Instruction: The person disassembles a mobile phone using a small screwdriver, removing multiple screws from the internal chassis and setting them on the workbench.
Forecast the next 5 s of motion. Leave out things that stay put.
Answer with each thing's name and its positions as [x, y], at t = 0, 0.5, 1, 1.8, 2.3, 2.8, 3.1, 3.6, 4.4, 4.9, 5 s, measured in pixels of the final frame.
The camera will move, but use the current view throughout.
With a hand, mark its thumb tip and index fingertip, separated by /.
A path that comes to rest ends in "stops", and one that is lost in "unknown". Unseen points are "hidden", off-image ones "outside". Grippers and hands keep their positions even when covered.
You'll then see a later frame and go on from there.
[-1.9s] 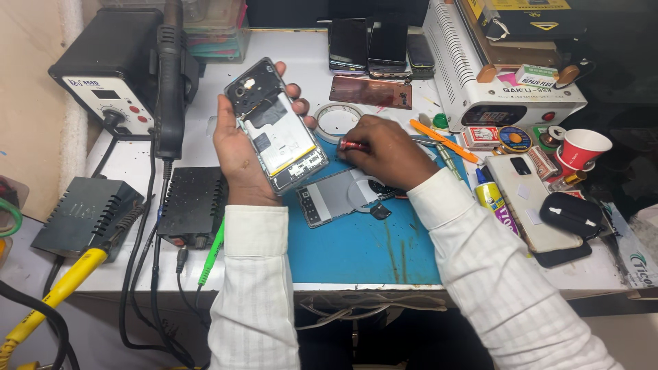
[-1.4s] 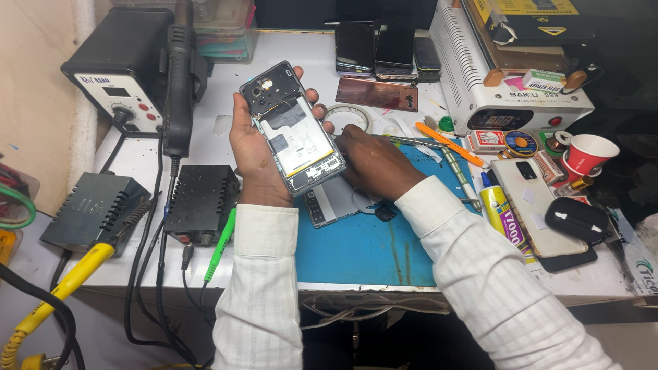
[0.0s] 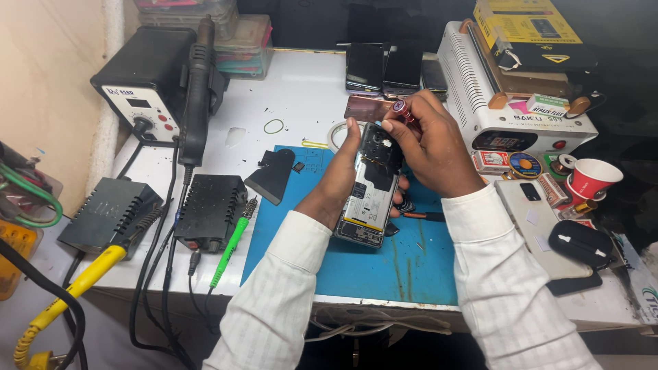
opened smartphone with exposed battery: [370, 186] [372, 189] [374, 190] [371, 183] [371, 184] [368, 168] [365, 159] [382, 155] [370, 153] [365, 162] [364, 160]
red precision screwdriver: [405, 113] [399, 122] [405, 127] [406, 116] [408, 116] [474, 94] [486, 94] [505, 97] [497, 97] [395, 140] [392, 138]
left hand: [349, 120]/[403, 152] [358, 123]/[407, 156] [357, 124]/[406, 158] [343, 123]/[395, 142] [345, 125]/[395, 146] [391, 123]/[375, 156] [405, 158]/[362, 149] [413, 166]/[374, 167] [380, 101]/[388, 141] [345, 108]/[387, 117] [344, 109]/[386, 113]
right hand: [387, 122]/[391, 120] [383, 131]/[387, 124] [388, 132]/[382, 125] [402, 108]/[439, 92] [402, 110]/[439, 93] [481, 76]/[523, 69] [489, 78]/[528, 74] [507, 84]/[550, 73] [494, 82]/[539, 69] [366, 163]/[378, 131] [370, 151]/[377, 131]

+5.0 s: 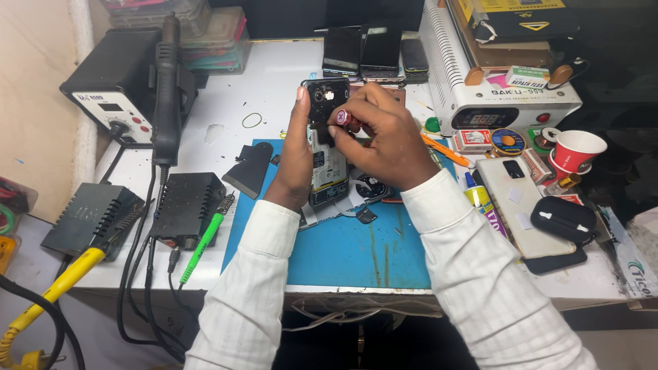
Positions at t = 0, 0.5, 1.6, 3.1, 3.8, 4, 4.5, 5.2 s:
opened smartphone with exposed battery: [325, 145] [323, 144] [313, 143] [270, 127] [230, 126] [237, 126] [283, 135] [343, 160]
red precision screwdriver: [349, 121] [340, 136] [350, 118] hidden [328, 156] [325, 164] [354, 85] [348, 87]
left hand: [298, 95]/[344, 96] [296, 99]/[345, 105] [277, 93]/[336, 102] [213, 97]/[279, 67] [161, 113]/[209, 68] [167, 111]/[217, 69] [224, 98]/[286, 79] [301, 104]/[366, 123]
right hand: [328, 136]/[333, 115] [321, 150]/[329, 122] [338, 128]/[340, 114] [390, 71]/[371, 77] [318, 174]/[319, 164] [318, 178]/[318, 167] [343, 101]/[346, 103] [330, 102]/[334, 96]

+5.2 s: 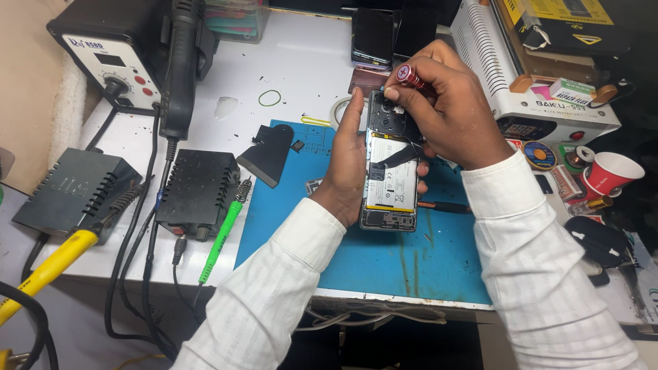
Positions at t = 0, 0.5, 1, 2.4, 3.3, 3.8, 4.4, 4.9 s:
opened smartphone with exposed battery: [392, 161] [394, 168] [394, 172] [400, 177] [399, 176] [389, 166] [302, 119] [300, 119]
red precision screwdriver: [413, 79] [406, 90] [409, 83] [437, 76] [413, 61] [454, 37] [378, 144] [368, 147]
left hand: [353, 91]/[425, 122] [361, 97]/[427, 131] [361, 104]/[426, 134] [381, 116]/[430, 140] [379, 116]/[429, 137] [360, 106]/[413, 120] [251, 81]/[312, 57] [243, 82]/[304, 57]
right hand: [389, 94]/[393, 86] [387, 102]/[388, 92] [393, 92]/[389, 84] [427, 69]/[472, 49] [413, 48]/[447, 19] [448, 36]/[480, 12] [365, 156]/[365, 146] [355, 161]/[354, 147]

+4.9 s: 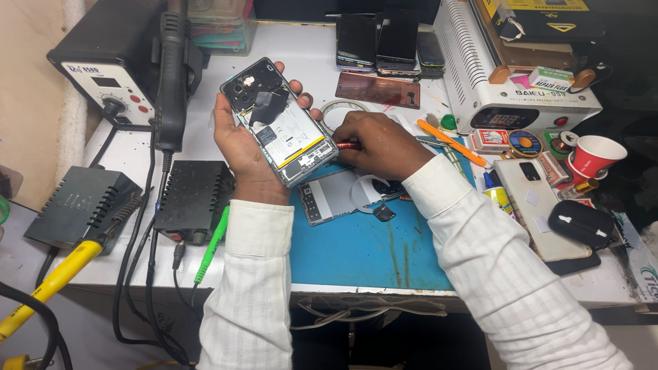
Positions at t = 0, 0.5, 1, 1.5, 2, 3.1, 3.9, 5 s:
opened smartphone with exposed battery: [280, 122] [286, 123] [328, 137] [333, 140] [335, 141] [337, 145] [345, 152] [349, 154]
red precision screwdriver: [350, 145] [347, 119] [400, 75] [390, 84] [390, 85] [384, 96] [402, 65] [392, 68]
left hand: [223, 92]/[277, 65] [228, 87]/[290, 62] [334, 119]/[360, 113] [333, 130]/[362, 102] [334, 131]/[364, 104] [334, 128]/[366, 109] [333, 127]/[369, 118] [339, 131]/[372, 122]
right hand: [338, 159]/[337, 145] [344, 125]/[346, 119] [370, 86]/[370, 83] [367, 93]/[364, 85] [378, 90]/[367, 80] [375, 92]/[365, 81] [396, 56]/[437, 36] [389, 55]/[422, 36]

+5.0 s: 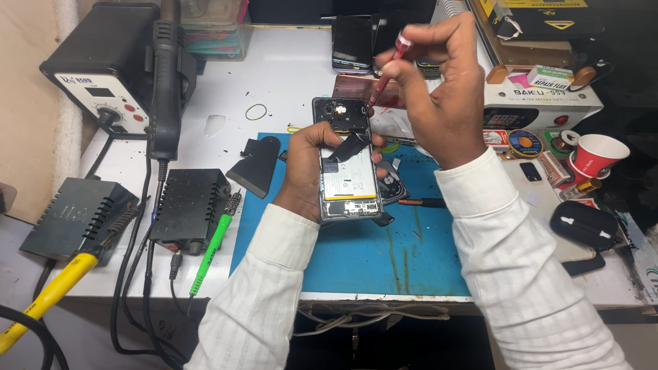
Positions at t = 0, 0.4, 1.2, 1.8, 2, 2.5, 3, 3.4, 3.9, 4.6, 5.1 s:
opened smartphone with exposed battery: [347, 159] [347, 160] [267, 127] [261, 131] [266, 130] [324, 150] [349, 160] [350, 163] [355, 166] [358, 171] [360, 170]
red precision screwdriver: [388, 73] [390, 73] [370, 111] [380, 92] [384, 85] [395, 65] [389, 74] [386, 81] [382, 89] [388, 67] [411, 66]
left hand: [336, 137]/[368, 127] [339, 138]/[370, 125] [237, 111]/[273, 58] [210, 98]/[250, 74] [198, 93]/[255, 72] [258, 81]/[346, 87] [304, 89]/[379, 121] [313, 92]/[384, 128] [316, 92]/[383, 125] [311, 94]/[392, 125] [336, 107]/[395, 130]
right hand: [384, 60]/[417, 40] [392, 67]/[419, 47] [357, 119]/[363, 114] [321, 162]/[323, 151] [322, 167]/[322, 147] [378, 79]/[380, 84] [368, 88]/[372, 90] [364, 98]/[368, 94] [365, 104]/[374, 94] [392, 80]/[375, 75] [405, 55]/[454, 32]

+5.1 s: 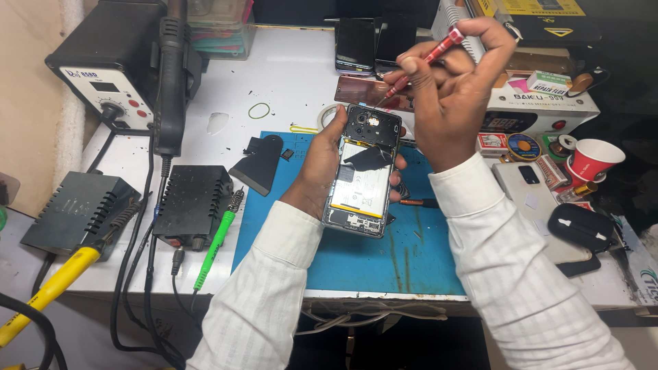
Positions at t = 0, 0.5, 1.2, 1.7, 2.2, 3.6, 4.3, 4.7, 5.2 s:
opened smartphone with exposed battery: [363, 171] [364, 172] [365, 174] [365, 175] [367, 175] [254, 125] [269, 128] [273, 129] [276, 129]
red precision screwdriver: [416, 68] [414, 72] [413, 72] [393, 76] [396, 72] [329, 160] [336, 132] [336, 141] [333, 150]
left hand: [340, 107]/[398, 132] [345, 109]/[400, 133] [347, 110]/[399, 135] [346, 112]/[398, 137] [348, 111]/[401, 137] [173, 122]/[232, 81] [193, 109]/[252, 77] [202, 106]/[258, 74] [208, 106]/[263, 79]
right hand: [410, 57]/[459, 35] [403, 65]/[447, 43] [401, 65]/[445, 43] [392, 68]/[424, 44] [388, 70]/[425, 41] [322, 172]/[324, 160] [323, 154]/[323, 148] [323, 165]/[318, 155] [325, 162]/[316, 156]

